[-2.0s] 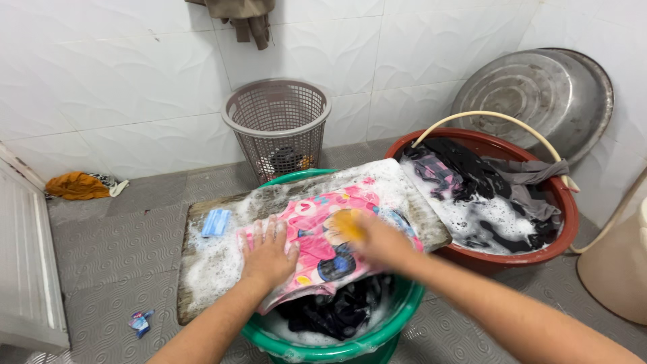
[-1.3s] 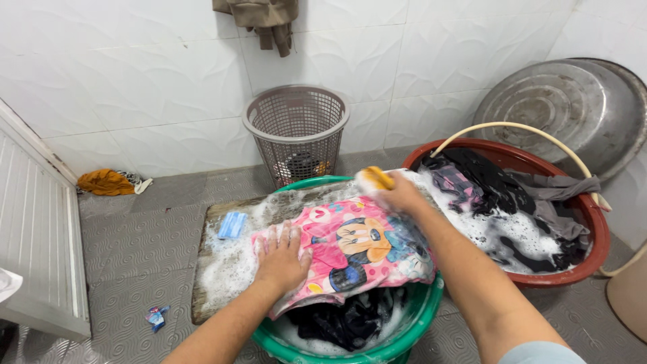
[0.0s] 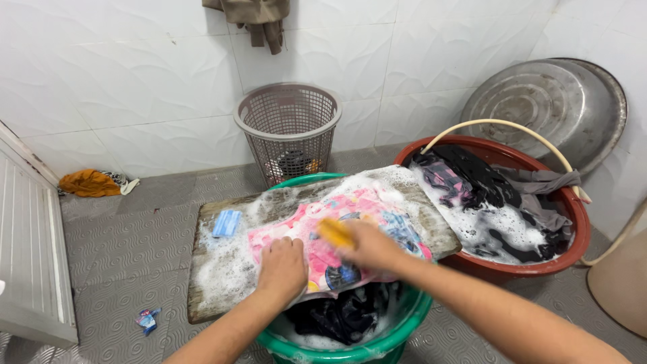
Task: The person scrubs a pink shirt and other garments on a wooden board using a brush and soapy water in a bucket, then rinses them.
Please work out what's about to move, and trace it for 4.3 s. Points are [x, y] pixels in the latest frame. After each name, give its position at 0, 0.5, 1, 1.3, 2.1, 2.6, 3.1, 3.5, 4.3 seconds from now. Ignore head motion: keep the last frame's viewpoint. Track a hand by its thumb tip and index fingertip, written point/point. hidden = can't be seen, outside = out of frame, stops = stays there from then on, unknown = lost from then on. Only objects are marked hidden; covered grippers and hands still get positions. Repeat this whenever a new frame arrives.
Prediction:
yellow scrub brush: [336, 234] [347, 228] [384, 194] [361, 200] [372, 201] [368, 197] [363, 197] [352, 205] [311, 213]
left hand: [303, 258]/[297, 251] [304, 243]/[301, 240] [294, 253]/[292, 227] [294, 259]/[292, 228] [294, 262]/[271, 240] [293, 261]/[271, 243] [294, 260]/[269, 241] [292, 263]/[267, 245] [293, 259]/[267, 236]
right hand: [340, 253]/[345, 233] [345, 249]/[351, 225] [382, 212]/[391, 199] [360, 220]/[365, 200] [368, 220]/[377, 209] [364, 217]/[376, 202] [350, 216]/[358, 216] [350, 223]/[360, 209] [325, 225]/[327, 218]

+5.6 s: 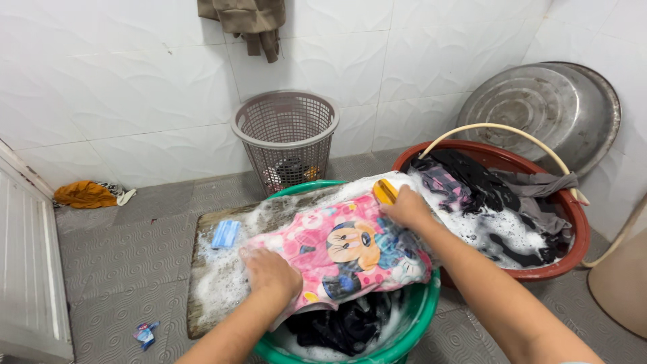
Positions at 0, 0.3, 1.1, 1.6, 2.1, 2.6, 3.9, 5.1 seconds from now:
yellow scrub brush: [386, 192] [362, 192] [376, 165] [327, 237] [354, 245] [361, 238] [381, 231] [305, 280]
pink Minnie Mouse shirt: [337, 250] [338, 252] [346, 236] [347, 227] [340, 244] [342, 239] [338, 240] [350, 236]
left hand: [291, 265]/[267, 255] [290, 219]/[285, 220] [299, 191]/[297, 192] [323, 254]/[303, 262] [311, 276]/[300, 266] [302, 265]/[295, 261] [307, 281]/[293, 267] [284, 278]/[277, 274]
right hand: [382, 206]/[400, 195] [360, 202]/[377, 207] [377, 177]/[386, 158] [332, 256]/[330, 227] [361, 264]/[363, 234] [366, 268]/[372, 229] [380, 252]/[393, 234] [322, 295]/[322, 266]

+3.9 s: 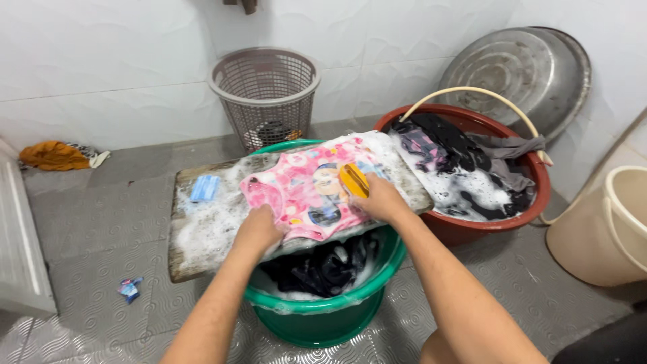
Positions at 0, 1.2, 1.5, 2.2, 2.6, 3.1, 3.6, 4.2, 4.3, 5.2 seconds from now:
yellow scrub brush: [354, 181] [282, 224] [313, 193] [299, 207] [292, 214] [326, 189] [345, 189] [376, 174] [348, 184] [346, 184]
left hand: [285, 228]/[271, 217] [263, 225]/[256, 223] [258, 237]/[249, 231] [247, 235]/[240, 236] [241, 234]/[239, 230] [241, 234]/[239, 229] [292, 227]/[296, 213] [302, 243]/[309, 235] [306, 245]/[309, 238] [305, 245]/[306, 240]
right hand: [352, 199]/[364, 184] [298, 236]/[298, 212] [312, 214]/[320, 190] [305, 229]/[307, 206] [297, 233]/[296, 209] [323, 206]/[329, 197] [342, 205]/[353, 194] [370, 195]/[384, 178] [351, 207]/[357, 184] [345, 206]/[356, 188]

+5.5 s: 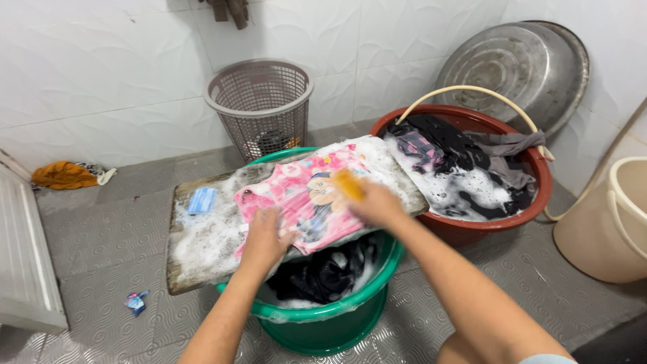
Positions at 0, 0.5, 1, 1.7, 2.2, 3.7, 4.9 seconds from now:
yellow scrub brush: [349, 186] [359, 182] [366, 178] [307, 229] [319, 229] [351, 173] [305, 192]
pink Minnie Mouse shirt: [308, 197] [311, 197] [310, 197] [320, 192] stops
left hand: [295, 234]/[282, 211] [297, 239]/[285, 210] [296, 242]/[280, 212] [301, 244]/[281, 212] [303, 245]/[282, 213] [303, 243]/[276, 212] [290, 227]/[273, 207]
right hand: [349, 203]/[358, 194] [356, 202]/[366, 183] [358, 199]/[372, 183] [314, 246]/[323, 228] [324, 248]/[335, 226] [351, 192]/[357, 174] [301, 202]/[310, 182]

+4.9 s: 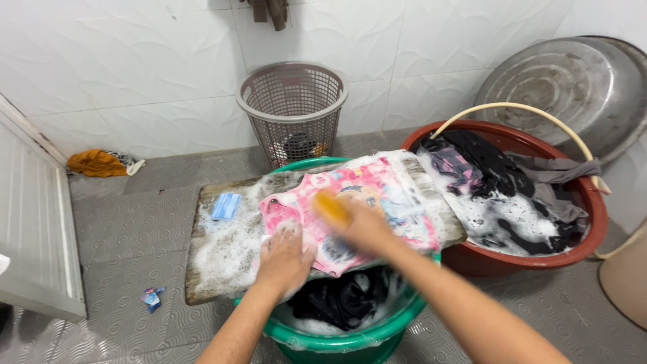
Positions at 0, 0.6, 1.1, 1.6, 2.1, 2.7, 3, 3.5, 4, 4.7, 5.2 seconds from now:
yellow scrub brush: [332, 209] [346, 213] [343, 210] [353, 191] [358, 196] [358, 196] [358, 196] [358, 196] [331, 211] [383, 196] [392, 201]
pink Minnie Mouse shirt: [346, 211] [334, 217] [333, 219] [334, 218] [339, 213] [343, 213] [342, 214] [348, 216] [351, 210] [338, 213] [337, 216]
left hand: [315, 248]/[297, 223] [311, 249]/[297, 226] [306, 230]/[295, 220] [312, 226]/[299, 205] [312, 225]/[296, 201] [312, 226]/[295, 202] [310, 239]/[301, 216] [320, 256]/[306, 224] [320, 257]/[304, 223] [320, 261]/[294, 224] [321, 266]/[296, 225]
right hand: [328, 222]/[338, 200] [348, 237]/[356, 212] [344, 230]/[353, 206] [356, 200]/[370, 195] [397, 163]/[397, 156] [406, 222]/[430, 222] [422, 205]/[421, 210] [421, 208]/[422, 198] [336, 227]/[349, 208] [379, 214]/[390, 200] [391, 226]/[404, 208]

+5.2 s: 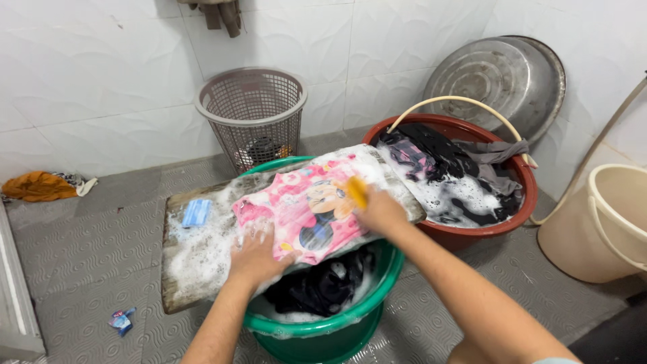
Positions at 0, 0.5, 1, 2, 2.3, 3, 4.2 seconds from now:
yellow scrub brush: [357, 193] [329, 210] [309, 196] [318, 191] [301, 205] [307, 212] [264, 253]
left hand: [297, 257]/[270, 223] [282, 255]/[268, 224] [269, 240]/[253, 214] [252, 252]/[231, 221] [219, 263]/[195, 231] [247, 271]/[232, 247] [255, 269]/[239, 258]
right hand: [357, 213]/[368, 197] [336, 229]/[338, 208] [303, 218]/[312, 203] [310, 207]/[325, 188] [304, 229]/[310, 201] [300, 228]/[315, 216] [271, 276]/[272, 251]

